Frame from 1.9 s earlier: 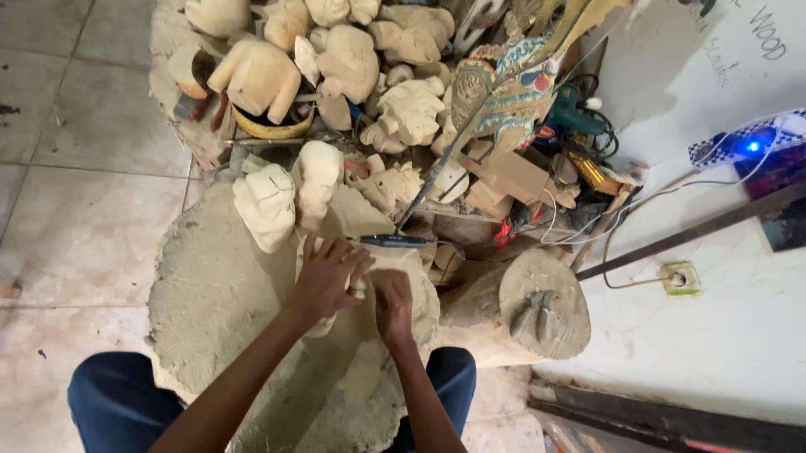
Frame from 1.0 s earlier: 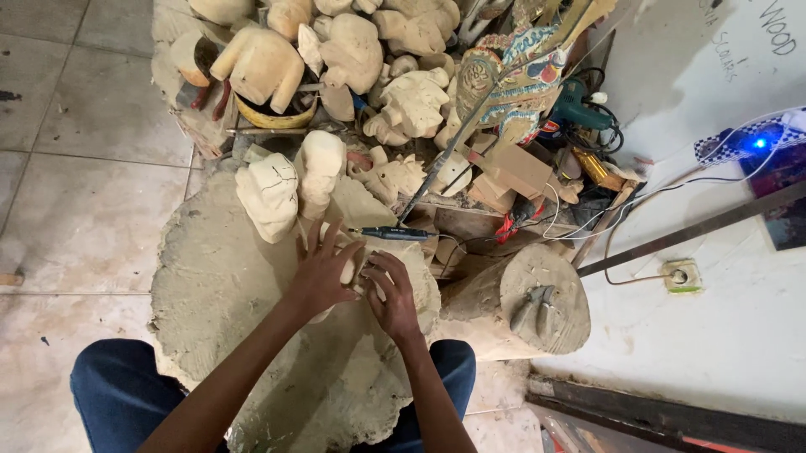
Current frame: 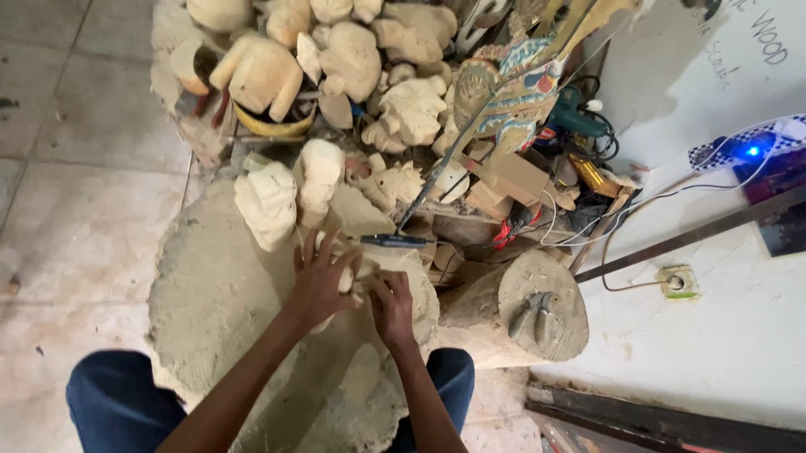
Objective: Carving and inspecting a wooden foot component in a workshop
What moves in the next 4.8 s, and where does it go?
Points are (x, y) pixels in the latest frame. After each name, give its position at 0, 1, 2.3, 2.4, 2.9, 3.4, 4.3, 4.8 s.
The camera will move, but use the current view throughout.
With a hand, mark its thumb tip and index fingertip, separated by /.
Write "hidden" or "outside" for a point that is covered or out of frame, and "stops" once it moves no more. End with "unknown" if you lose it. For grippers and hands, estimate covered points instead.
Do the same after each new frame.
small folded sandpaper piece: (363, 286) (369, 282) (380, 261) (384, 257) (375, 275) (379, 278) (367, 278) (370, 280)
left hand: (360, 303)/(359, 253) (358, 303)/(357, 249) (360, 301)/(349, 244) (360, 299)/(349, 244) (360, 298)/(348, 243) (359, 301)/(348, 242) (359, 300)/(347, 245) (362, 301)/(354, 247)
right hand: (368, 282)/(363, 282) (373, 282)/(368, 280) (383, 262)/(380, 261) (388, 258)/(385, 254) (376, 272)/(372, 271) (383, 279)/(378, 276) (374, 277)/(369, 274) (377, 279)/(371, 276)

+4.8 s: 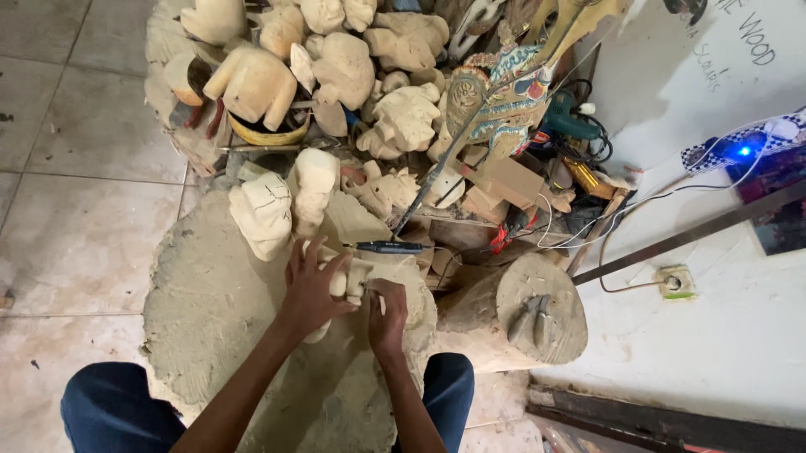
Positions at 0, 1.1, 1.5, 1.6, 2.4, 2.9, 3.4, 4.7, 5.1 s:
small folded sandpaper piece: (366, 288) (366, 277) (369, 287) (369, 280) (367, 287) (398, 272) (370, 266) (367, 272) (375, 274)
right hand: (373, 287)/(368, 284) (367, 276)/(365, 272) (364, 292)/(367, 277) (369, 289)/(363, 277) (368, 296)/(362, 299) (397, 280)/(393, 274) (369, 275)/(367, 273) (367, 278)/(360, 273) (380, 278)/(374, 274)

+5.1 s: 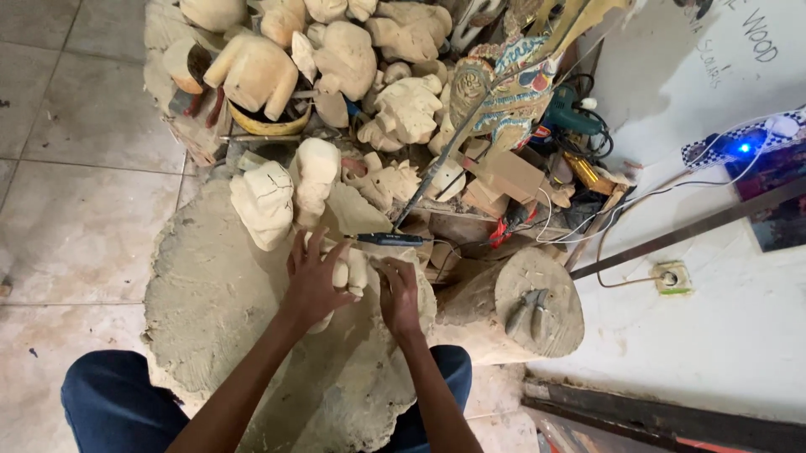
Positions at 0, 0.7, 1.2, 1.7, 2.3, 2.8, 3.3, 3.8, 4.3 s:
small folded sandpaper piece: (377, 266) (363, 279) (373, 274) stops

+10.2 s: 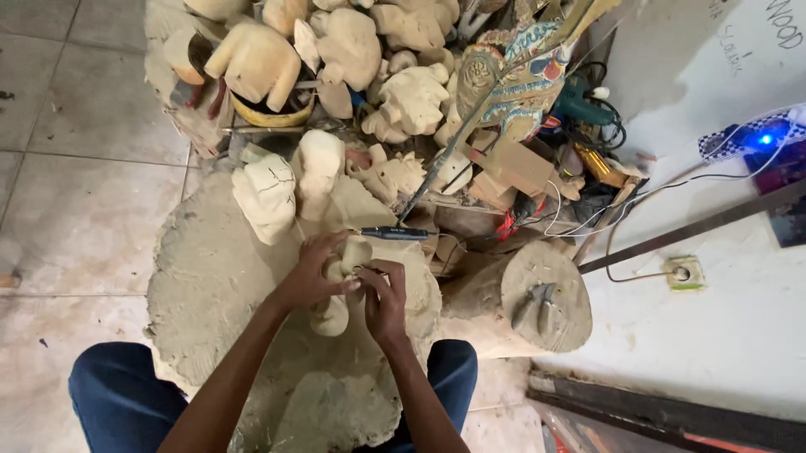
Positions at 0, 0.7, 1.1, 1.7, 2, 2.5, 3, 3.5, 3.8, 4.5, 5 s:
small folded sandpaper piece: (358, 273) (357, 267) (371, 266) (368, 262) (376, 259) (369, 247) (371, 261) (373, 267) (365, 274) (370, 264) (376, 263)
right hand: (365, 275)/(355, 272) (364, 271)/(356, 268) (375, 268)/(370, 265) (374, 263)/(366, 260) (379, 259)/(374, 254) (373, 250)/(367, 245) (375, 264)/(368, 264) (376, 270)/(369, 265) (370, 274)/(361, 271) (373, 267)/(367, 264) (380, 265)/(372, 260)

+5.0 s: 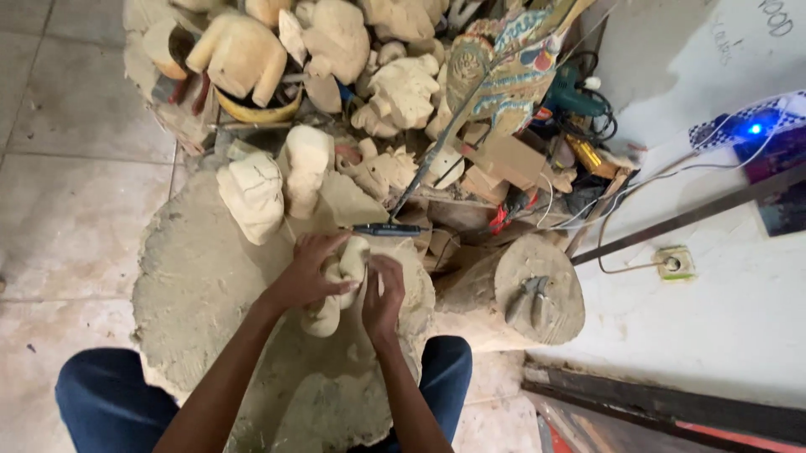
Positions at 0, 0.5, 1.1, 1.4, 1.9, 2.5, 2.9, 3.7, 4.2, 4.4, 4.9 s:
small folded sandpaper piece: (370, 263) (368, 267) (371, 272) (366, 270) (363, 270) (365, 263) (366, 267) (363, 271) (352, 277) (351, 275) (360, 267)
right hand: (374, 265)/(366, 259) (373, 270)/(366, 264) (376, 274)/(370, 267) (373, 273)/(367, 263) (367, 270)/(360, 266) (368, 268)/(364, 261) (367, 270)/(361, 268) (365, 272)/(358, 271) (359, 276)/(352, 274) (360, 277)/(350, 272) (364, 272)/(357, 266)

